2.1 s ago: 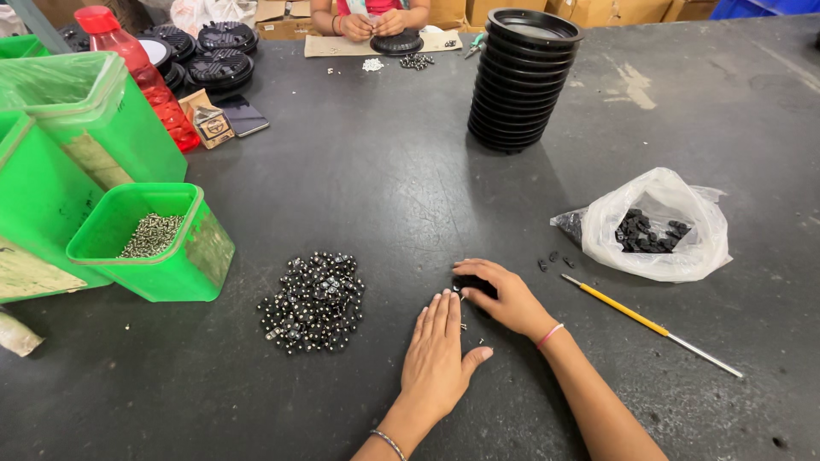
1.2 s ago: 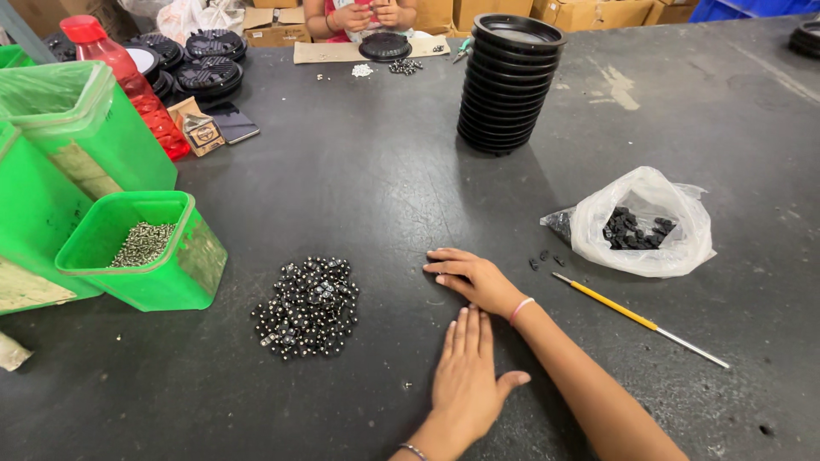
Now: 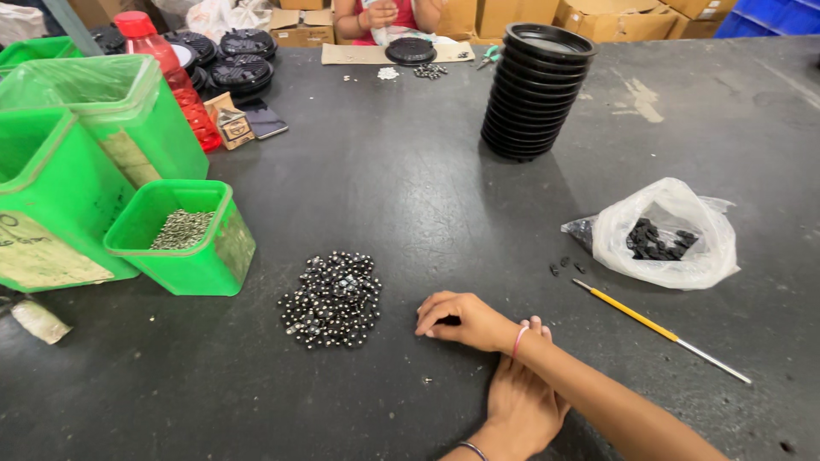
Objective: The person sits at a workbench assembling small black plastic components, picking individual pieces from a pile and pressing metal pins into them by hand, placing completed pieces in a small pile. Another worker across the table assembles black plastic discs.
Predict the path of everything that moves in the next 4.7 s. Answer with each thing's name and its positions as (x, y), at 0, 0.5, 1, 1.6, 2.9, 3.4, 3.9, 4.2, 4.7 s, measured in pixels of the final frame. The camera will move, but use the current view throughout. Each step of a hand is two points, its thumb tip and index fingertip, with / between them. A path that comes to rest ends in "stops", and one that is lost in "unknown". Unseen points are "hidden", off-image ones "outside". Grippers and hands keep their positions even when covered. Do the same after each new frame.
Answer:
pile of flat black plastic pieces: (447, 320) (468, 329) (468, 329) (468, 329) (468, 329) (487, 325) stops
small pile of metal pins: hidden hidden hidden (574, 331) (546, 297) stops
small black plastic piece: hidden hidden hidden hidden hidden hidden (498, 315) (488, 296) (489, 300)
left hand: (568, 384)/(541, 330) (580, 347)/(537, 296) (549, 316)/(550, 302) (475, 303)/(470, 282) (453, 277)/(459, 268) (491, 307)/(491, 300) (496, 316)/(493, 306) (484, 302)/(488, 291) (483, 301)/(488, 295)
right hand: (428, 336)/(418, 333) (551, 272)/(540, 263) (565, 282)/(555, 276) (503, 344)/(507, 291) (517, 306)/(516, 291) (500, 342)/(503, 332) (505, 321)/(504, 314) (546, 308)/(542, 295) (538, 317)/(530, 309)

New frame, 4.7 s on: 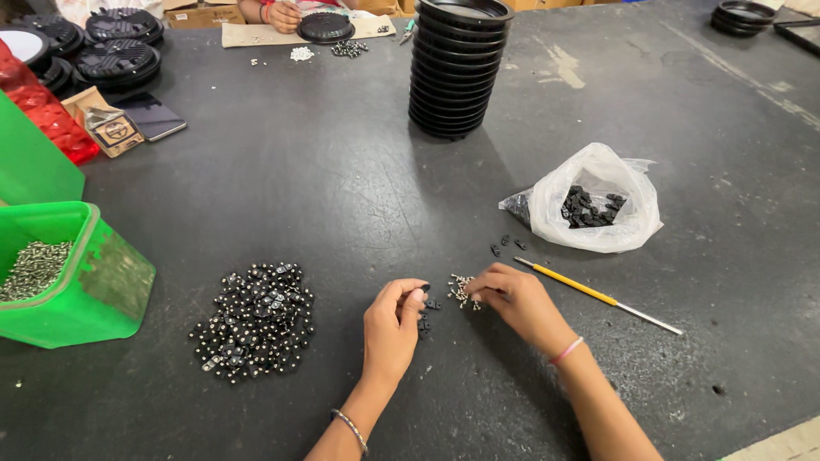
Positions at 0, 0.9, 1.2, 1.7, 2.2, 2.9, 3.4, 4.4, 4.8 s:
small black plastic piece: (424, 288) (438, 293) (439, 294) (441, 295) (445, 299) (449, 296) (431, 290) (447, 299) (432, 293)
left hand: (418, 291)/(423, 284) (434, 301)/(435, 290) (434, 300)/(437, 290) (436, 300)/(437, 290) (441, 305)/(443, 300) (444, 304)/(446, 294) (429, 296)/(429, 289) (441, 307)/(440, 299) (433, 300)/(430, 293)
right hand: (478, 298)/(469, 291) (476, 313)/(477, 305) (481, 312)/(477, 304) (465, 300)/(464, 292) (456, 303)/(457, 293) (462, 297)/(458, 290) (469, 311)/(467, 304) (464, 299)/(461, 296) (473, 303)/(467, 295)

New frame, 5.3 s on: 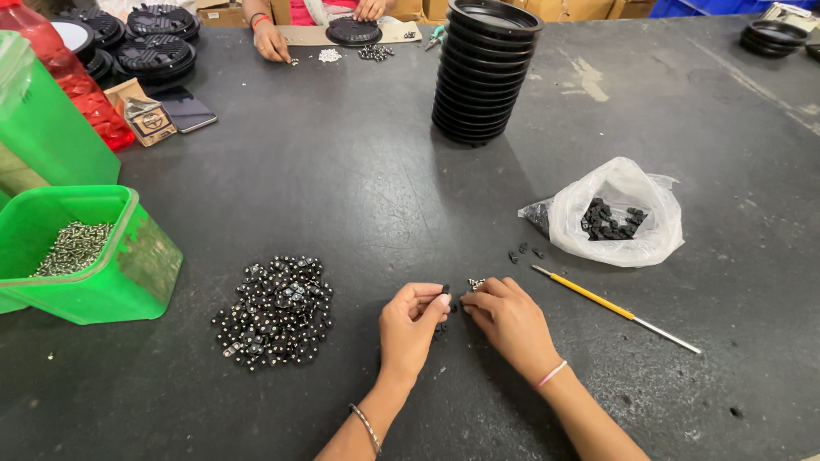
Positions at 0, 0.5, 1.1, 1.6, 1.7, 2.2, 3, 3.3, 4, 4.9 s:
small black plastic piece: (446, 289) (452, 296) (456, 303) (363, 277) hidden hidden hidden hidden hidden hidden
small black plastic piece: hidden hidden hidden hidden hidden hidden (429, 307) (438, 312) (438, 314) (448, 320)
left hand: (445, 297)/(443, 290) (446, 303)/(445, 295) (450, 310)/(451, 304) (356, 285)/(356, 279) (312, 293)/(311, 284) (443, 321)/(449, 314) (425, 316)/(426, 308) (431, 319)/(431, 309) (432, 323)/(431, 312) (442, 327)/(439, 321)
right hand: (472, 311)/(467, 301) (465, 304)/(467, 294) (465, 307)/(464, 289) (489, 290)/(484, 270) (496, 285)/(493, 270) (481, 317)/(477, 306) (469, 325)/(461, 312) (467, 322)/(460, 315) (464, 323)/(467, 313) (458, 325)/(456, 318)

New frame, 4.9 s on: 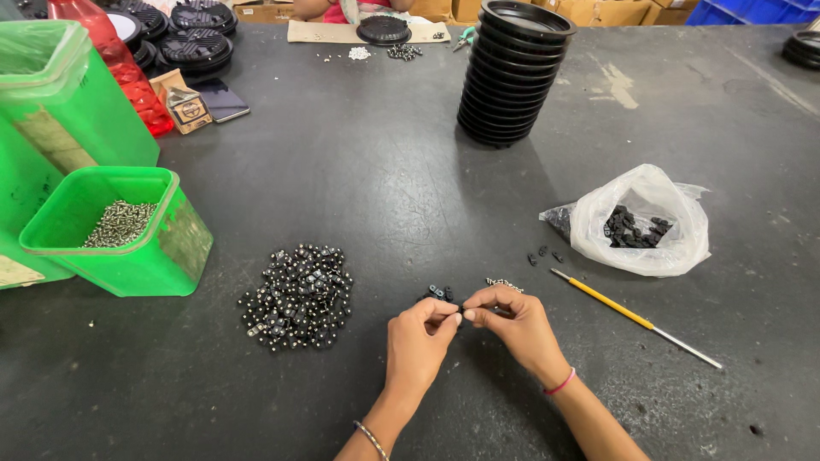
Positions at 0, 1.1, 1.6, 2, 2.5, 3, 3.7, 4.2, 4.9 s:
small black plastic piece: (461, 310) (470, 306) (447, 292) (456, 301) (463, 307) (466, 311) (350, 276) hidden hidden
left hand: (455, 315)/(453, 309) (462, 314)/(462, 306) (444, 298)/(448, 291) (454, 310)/(456, 297) (461, 315)/(458, 309) (462, 317)/(460, 313) (357, 282)/(351, 275) (441, 320)/(439, 302) (446, 311)/(442, 304)
right hand: (471, 315)/(469, 309) (486, 313)/(481, 294) (500, 310)/(495, 301) (497, 309)/(497, 300) (475, 312)/(470, 306) (477, 313)/(467, 303) (472, 327)/(468, 315) (471, 326)/(470, 313) (511, 309)/(514, 301)

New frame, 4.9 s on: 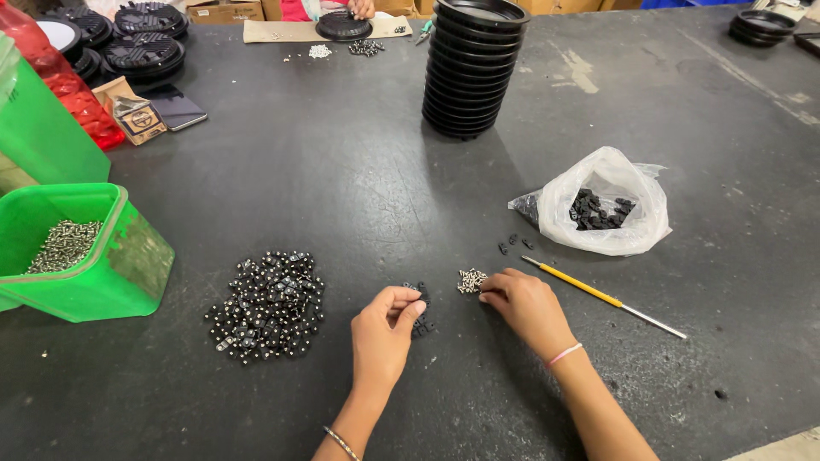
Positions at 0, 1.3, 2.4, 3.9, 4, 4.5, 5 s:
small black plastic piece: (423, 297) (443, 306) (430, 298) (353, 273) (304, 271) hidden hidden
left hand: (418, 304)/(414, 298) (436, 312)/(436, 306) (431, 306)/(432, 294) (352, 278)/(349, 272) (314, 276)/(309, 268) (385, 310)/(396, 300) (396, 296)/(396, 292)
right hand: (483, 297)/(485, 289) (453, 307)/(445, 300) (477, 298)/(476, 290) (461, 294)/(454, 275) (474, 280)/(466, 268) (485, 276)/(479, 268) (471, 294)/(467, 283)

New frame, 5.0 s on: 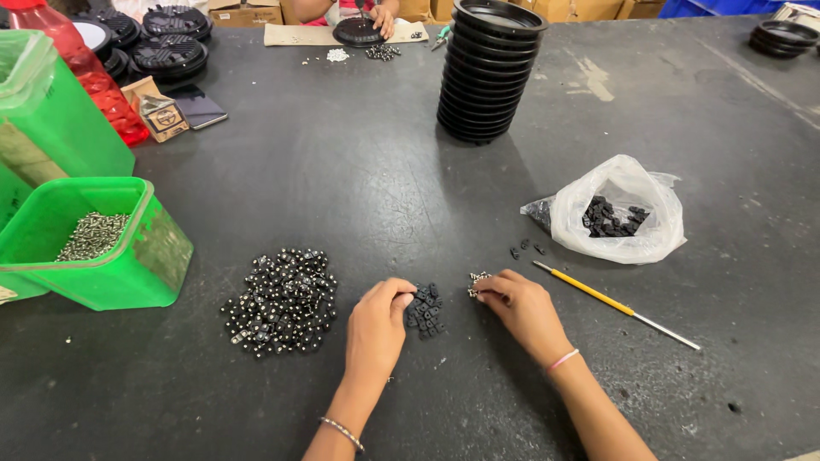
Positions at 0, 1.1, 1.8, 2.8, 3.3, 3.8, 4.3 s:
small black plastic piece: (414, 295) (445, 303) (449, 309) (433, 290) (437, 297) (443, 297) (447, 302)
left hand: (407, 296)/(406, 293) (441, 311)/(439, 303) (444, 313)/(443, 306) (431, 298)/(432, 289) (435, 303)/(437, 294) (441, 305)/(439, 299) (445, 309)/(442, 304)
right hand: (482, 298)/(477, 287) (461, 311)/(455, 301) (458, 314)/(451, 302) (471, 297)/(473, 286) (471, 300)/(467, 289) (460, 304)/(456, 296) (459, 307)/(455, 300)

